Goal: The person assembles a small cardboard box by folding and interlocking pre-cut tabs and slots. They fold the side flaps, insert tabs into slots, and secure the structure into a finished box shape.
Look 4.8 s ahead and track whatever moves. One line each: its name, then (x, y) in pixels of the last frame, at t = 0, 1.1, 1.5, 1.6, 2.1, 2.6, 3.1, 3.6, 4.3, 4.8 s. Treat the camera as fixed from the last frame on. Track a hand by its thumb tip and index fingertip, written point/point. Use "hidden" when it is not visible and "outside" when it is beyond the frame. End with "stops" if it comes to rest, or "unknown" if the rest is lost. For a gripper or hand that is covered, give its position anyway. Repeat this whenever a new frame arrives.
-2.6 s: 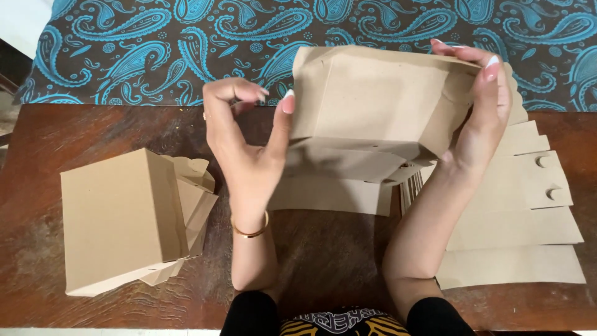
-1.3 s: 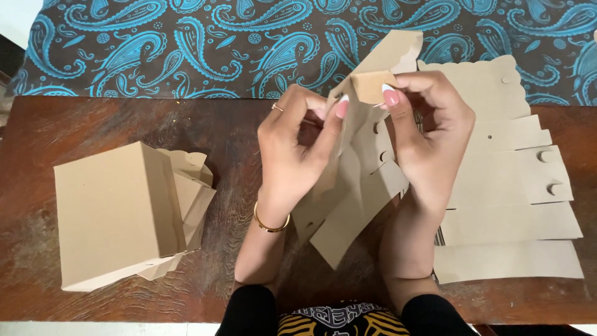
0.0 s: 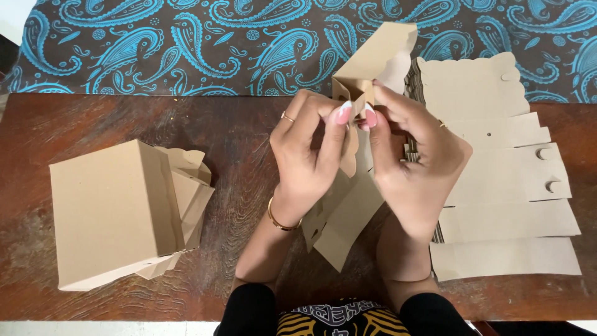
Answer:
small brown cardboard box: (362, 149) (358, 156) (359, 156) (359, 156) (359, 156) (358, 156) (386, 145) (382, 145) (377, 139) (343, 118)
left hand: (338, 109)/(341, 123) (348, 103)/(332, 94) (349, 103)/(333, 93) (349, 103)/(332, 93) (355, 105)/(344, 115) (353, 106)/(348, 121) (352, 110)/(346, 119) (352, 110)/(343, 115) (360, 118)/(348, 71) (275, 87)/(272, 55)
right hand: (377, 108)/(381, 89) (371, 121)/(368, 99) (372, 120)/(368, 98) (371, 120)/(368, 99) (364, 117)/(369, 96) (368, 119)/(370, 97) (367, 120)/(373, 99) (364, 120)/(369, 98) (364, 135)/(349, 103) (428, 94)/(471, 56)

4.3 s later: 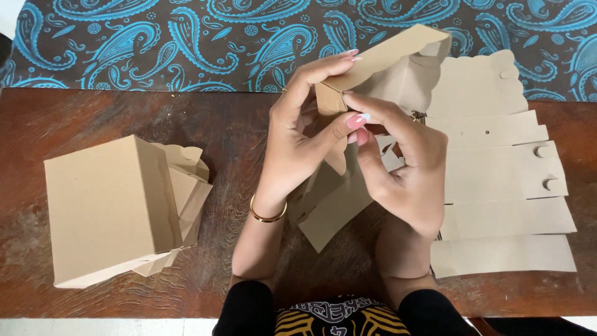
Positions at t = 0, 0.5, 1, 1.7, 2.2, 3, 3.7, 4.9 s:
small brown cardboard box: (378, 135) (343, 113) (343, 122) (327, 154) (327, 154) (333, 142) stops
left hand: (361, 113)/(349, 65) (276, 81)/(272, 48) (269, 94)/(269, 49) (315, 127)/(272, 60) (298, 201)/(289, 173) (315, 227)/(315, 211) (309, 209)/(264, 163) (312, 185)/(311, 178)
right hand: (365, 131)/(350, 98) (430, 88)/(475, 50) (445, 90)/(400, 85) (474, 53)/(473, 25) (408, 135)/(402, 133) (378, 214)/(379, 207) (365, 209)/(390, 149) (357, 195)/(348, 178)

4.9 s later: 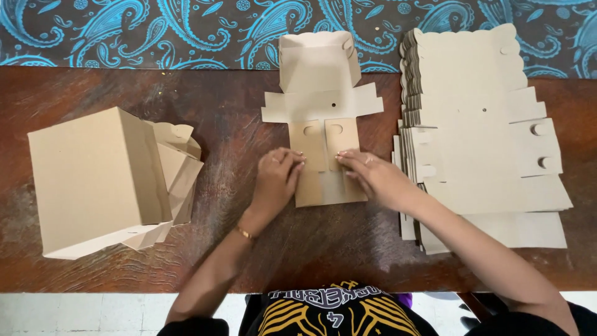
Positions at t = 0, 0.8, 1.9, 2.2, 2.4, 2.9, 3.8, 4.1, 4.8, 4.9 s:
left hand: (304, 167)/(303, 161) (303, 150)/(288, 111) (319, 153)/(311, 126) (306, 142)/(308, 127) (311, 147)/(308, 128) (333, 191)/(317, 134) (324, 191)/(329, 159) (329, 210)/(330, 151) stops
right hand: (349, 176)/(340, 160) (346, 172)/(368, 108) (345, 214)/(337, 183) (350, 196)/(349, 184) (355, 181)/(360, 184) (350, 195)/(350, 190) (341, 176)/(377, 120) (333, 194)/(338, 150) (354, 199)/(336, 163) (352, 199)/(337, 163)

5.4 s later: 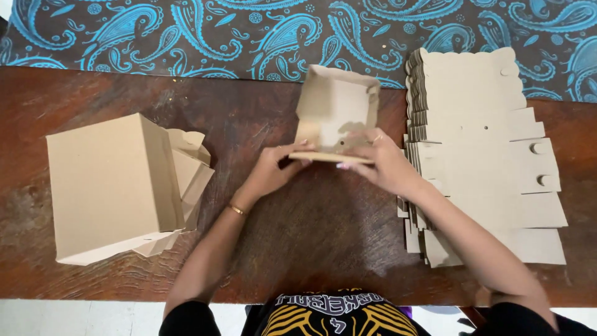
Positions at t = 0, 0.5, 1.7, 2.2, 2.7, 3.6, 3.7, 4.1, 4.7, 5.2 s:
small brown cardboard box: (337, 117) (326, 110) (331, 108) (327, 107) (328, 108) (335, 108) (333, 108) (329, 108) (330, 112) (336, 115)
left hand: (308, 166)/(313, 152) (305, 134)/(295, 126) (298, 143)/(306, 141) (298, 146)/(299, 139) (300, 151)/(304, 118) (308, 143)/(303, 130) (312, 148)/(307, 137) (311, 144)/(305, 125) (311, 143)/(302, 134) (312, 143)/(299, 116)
right hand: (350, 168)/(346, 157) (353, 125)/(360, 123) (407, 102)/(390, 100) (349, 149)/(344, 115) (349, 170)/(335, 121) (353, 122)/(376, 94) (356, 122)/(375, 98) (364, 118)/(369, 113) (362, 118)/(372, 113) (354, 124)/(353, 110)

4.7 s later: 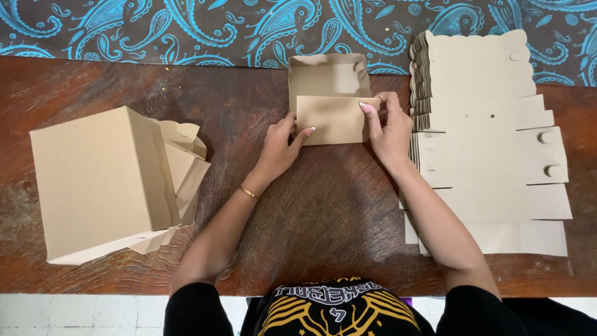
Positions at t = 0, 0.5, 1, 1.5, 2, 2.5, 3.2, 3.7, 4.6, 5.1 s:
left hand: (311, 131)/(301, 122) (312, 132)/(298, 103) (316, 136)/(312, 107) (322, 143)/(321, 108) (316, 141)/(317, 108) (317, 139)/(310, 123) (314, 141)/(314, 129) (321, 139)/(319, 135) stops
right hand: (365, 105)/(375, 99) (356, 111)/(355, 97) (328, 132)/(342, 93) (331, 140)/(338, 95) (345, 129)/(340, 99) (339, 134)/(338, 119) (342, 141)/(338, 126) (350, 139)/(342, 123) (332, 140)/(329, 133) (350, 137)/(343, 130)

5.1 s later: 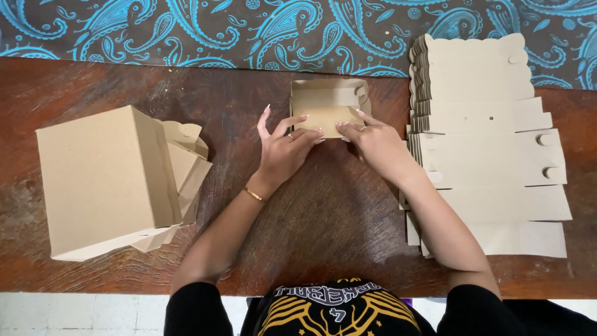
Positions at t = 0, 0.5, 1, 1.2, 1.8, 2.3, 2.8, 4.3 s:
small brown cardboard box: (329, 108) (326, 108) (327, 108) (329, 107) (330, 106) (332, 87) (327, 92) (328, 87)
left hand: (321, 137)/(320, 137) (319, 136)/(316, 137) (318, 134)/(316, 135) (326, 143)/(318, 131) (291, 118)/(293, 119) (302, 121)/(294, 115) (294, 116)/(291, 115) (282, 126)/(296, 134)
right hand: (350, 137)/(343, 131) (355, 136)/(349, 130) (367, 142)/(349, 128) (344, 146)/(348, 124) (366, 114)/(369, 107) (369, 106)/(380, 91) (363, 107)/(366, 104) (371, 115)/(360, 114)

